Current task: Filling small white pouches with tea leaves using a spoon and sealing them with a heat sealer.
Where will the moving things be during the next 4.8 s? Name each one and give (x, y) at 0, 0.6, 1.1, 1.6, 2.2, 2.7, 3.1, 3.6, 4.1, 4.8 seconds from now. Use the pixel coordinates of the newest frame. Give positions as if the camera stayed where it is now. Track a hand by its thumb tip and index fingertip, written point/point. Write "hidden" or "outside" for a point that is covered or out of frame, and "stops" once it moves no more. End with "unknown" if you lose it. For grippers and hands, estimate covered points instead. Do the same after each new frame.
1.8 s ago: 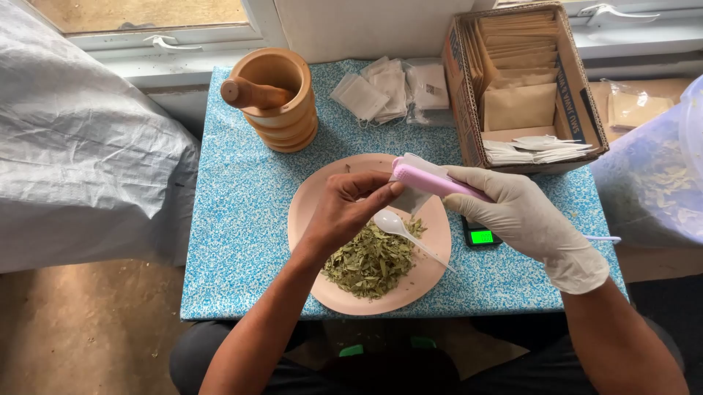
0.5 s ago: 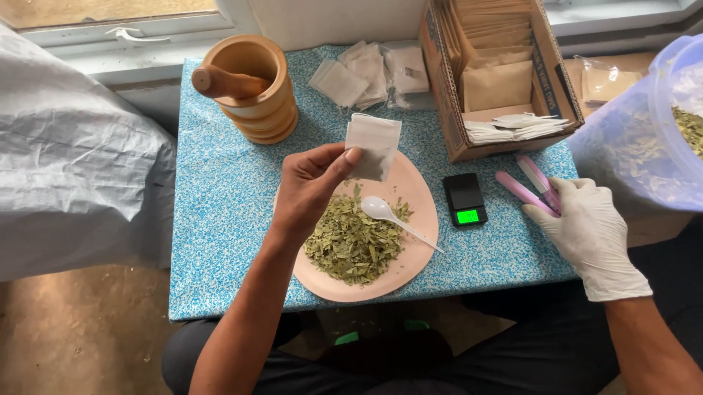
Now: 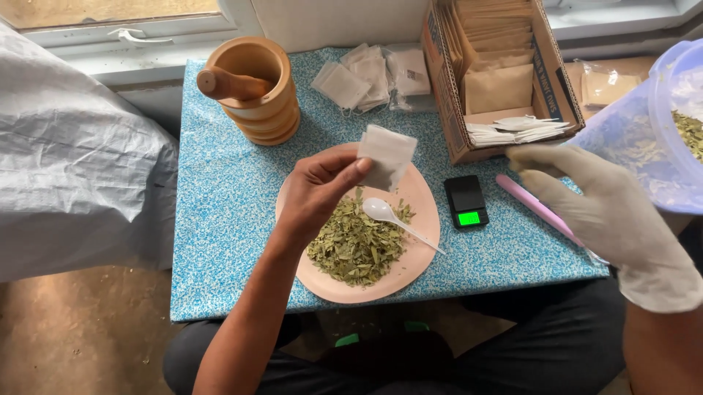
white tea pouch: (384, 158) (422, 158) (505, 82) (485, 125) hidden hidden hidden hidden hidden hidden
left hand: (366, 166)/(380, 154) (390, 179)/(400, 163) (335, 187)/(345, 175) (315, 194)/(324, 171) (315, 194)/(327, 178) (305, 199)/(308, 193) (304, 197)/(304, 196) (327, 163)/(328, 154) (333, 167)/(323, 167) (301, 208)/(301, 195)
right hand: (523, 174)/(512, 158) (424, 161)/(424, 155) (520, 70)/(505, 82) (487, 122)/(473, 109) (464, 117)/(474, 136) (496, 95)/(478, 89) (417, 197)/(398, 191) (415, 203)/(401, 193) (414, 200)/(398, 189) (357, 105)/(349, 94)

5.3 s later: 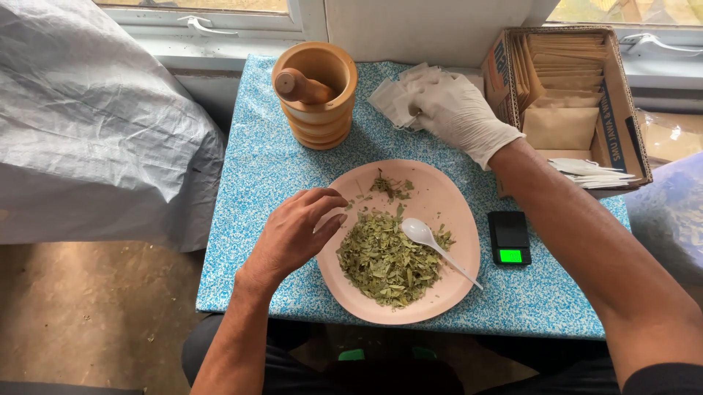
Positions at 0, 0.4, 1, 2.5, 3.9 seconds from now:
white tea pouch: hidden (419, 84) (442, 87) (414, 232) (401, 230)
left hand: (343, 218)/(345, 205) (343, 216)/(344, 203) (340, 203)/(341, 176) (409, 242)/(402, 236) (401, 245)/(414, 205)
right hand: (414, 124)/(418, 115) (423, 87)/(419, 96) (443, 69)/(439, 58) (422, 227)/(408, 190) (436, 238)/(433, 215)

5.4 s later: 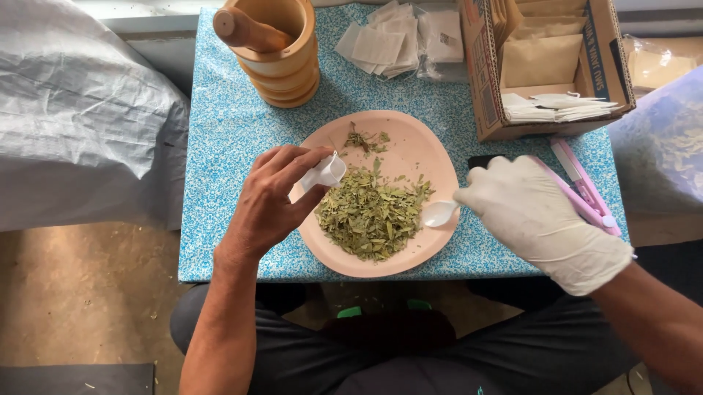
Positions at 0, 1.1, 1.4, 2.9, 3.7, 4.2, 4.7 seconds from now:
white tea pouch: (323, 173) (340, 187) (343, 192) (356, 194) (355, 190) (320, 176) (296, 169)
white plastic spoon: (448, 210) (425, 192) (435, 177) hidden hidden (418, 157) (442, 192)
left hand: (326, 187)/(330, 151) (340, 199)/(350, 163) (345, 202)/(352, 169) (368, 208)/(357, 154) (356, 209)/(358, 150) (342, 188)/(330, 137) (325, 174)/(308, 130)
right hand: (489, 203)/(480, 208) (447, 182)/(430, 184) (457, 180)/(441, 171) (389, 167)/(393, 174) (409, 157)/(402, 171) (454, 145)/(449, 133) (463, 193)/(464, 184)

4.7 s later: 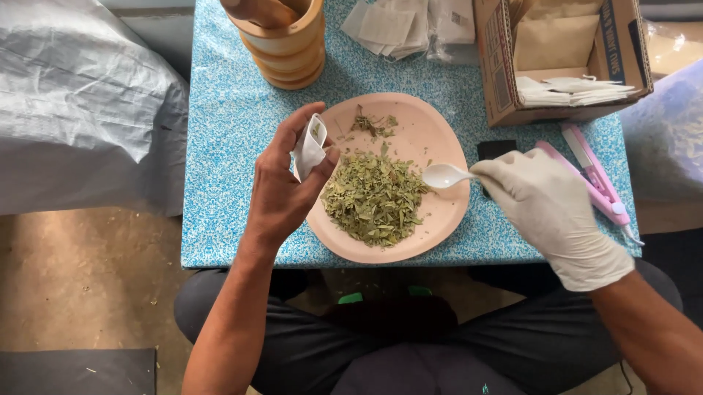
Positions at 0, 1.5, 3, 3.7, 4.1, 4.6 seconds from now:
white tea pouch: (309, 148) (344, 178) (343, 198) (367, 184) (347, 169) (314, 155)
white plastic spoon: (455, 176) (435, 194) (354, 191) (426, 197) (426, 197) (436, 195)
left hand: (338, 154)/(322, 108) (374, 174)/(345, 107) (376, 207)/(334, 104) (374, 217)/(377, 151) (353, 191)/(353, 149) (328, 180)/(321, 139)
right hand: (477, 177)/(477, 168) (458, 196)/(456, 186) (362, 198)/(353, 195) (393, 172)/(387, 168) (420, 170)/(425, 163) (443, 192)/(469, 192)

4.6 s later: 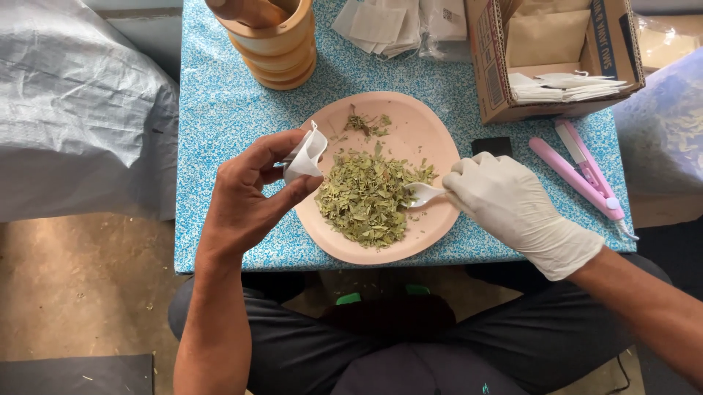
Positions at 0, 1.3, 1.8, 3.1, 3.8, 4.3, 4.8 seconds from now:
white tea pouch: (304, 156) (304, 157) (304, 156) (329, 171) (350, 186) (362, 189) (365, 180)
white plastic spoon: (429, 193) (443, 179) (451, 152) (442, 173) (438, 162) (408, 171) (380, 165)
left hand: (319, 181)/(311, 139) (318, 180)/(310, 140) (317, 179)/(312, 140) (344, 192)/(338, 153) (364, 208)/(359, 165) (374, 214)/(367, 169) (369, 203)/(370, 167)
right hand: (437, 190)/(463, 190) (464, 177)/(460, 168) (514, 136)/(494, 161) (463, 173)/(452, 165) (474, 162)/(453, 151) (437, 168)/(425, 158) (432, 123)/(436, 165)

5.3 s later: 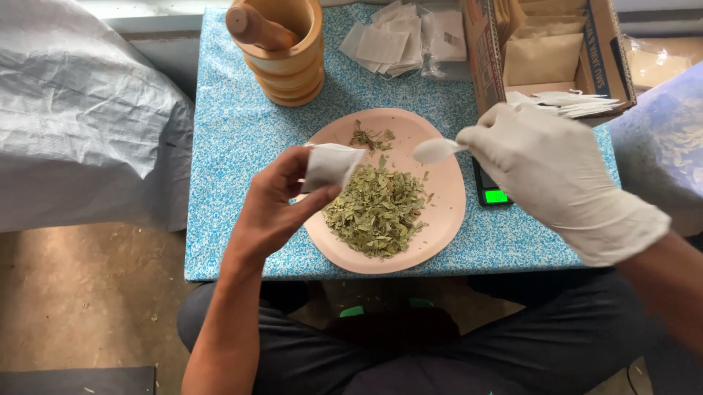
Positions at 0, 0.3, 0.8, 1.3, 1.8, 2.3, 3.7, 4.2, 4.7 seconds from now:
white tea pouch: (331, 168) (325, 171) (332, 166) (336, 166) (363, 187) (369, 193) (347, 168) (297, 148) (303, 151)
white plastic spoon: (444, 148) (447, 174) (424, 193) (448, 178) (431, 169) (417, 174) (452, 167) (406, 164) (421, 178)
left hand: (338, 191)/(331, 163) (334, 189)/(310, 153) (332, 185)/(305, 156) (332, 188)/(316, 158) (346, 202)/(356, 151) (348, 200)/(368, 171) (360, 191)/(366, 157) (323, 170)/(309, 124) (325, 174)/(311, 130)
right hand: (468, 145)/(471, 136) (466, 172)/(461, 165) (441, 192)/(431, 188) (471, 178)/(457, 170) (461, 167)/(441, 159) (444, 169)/(428, 167) (473, 171)/(470, 161) (426, 155)/(423, 160) (445, 167)/(439, 175)

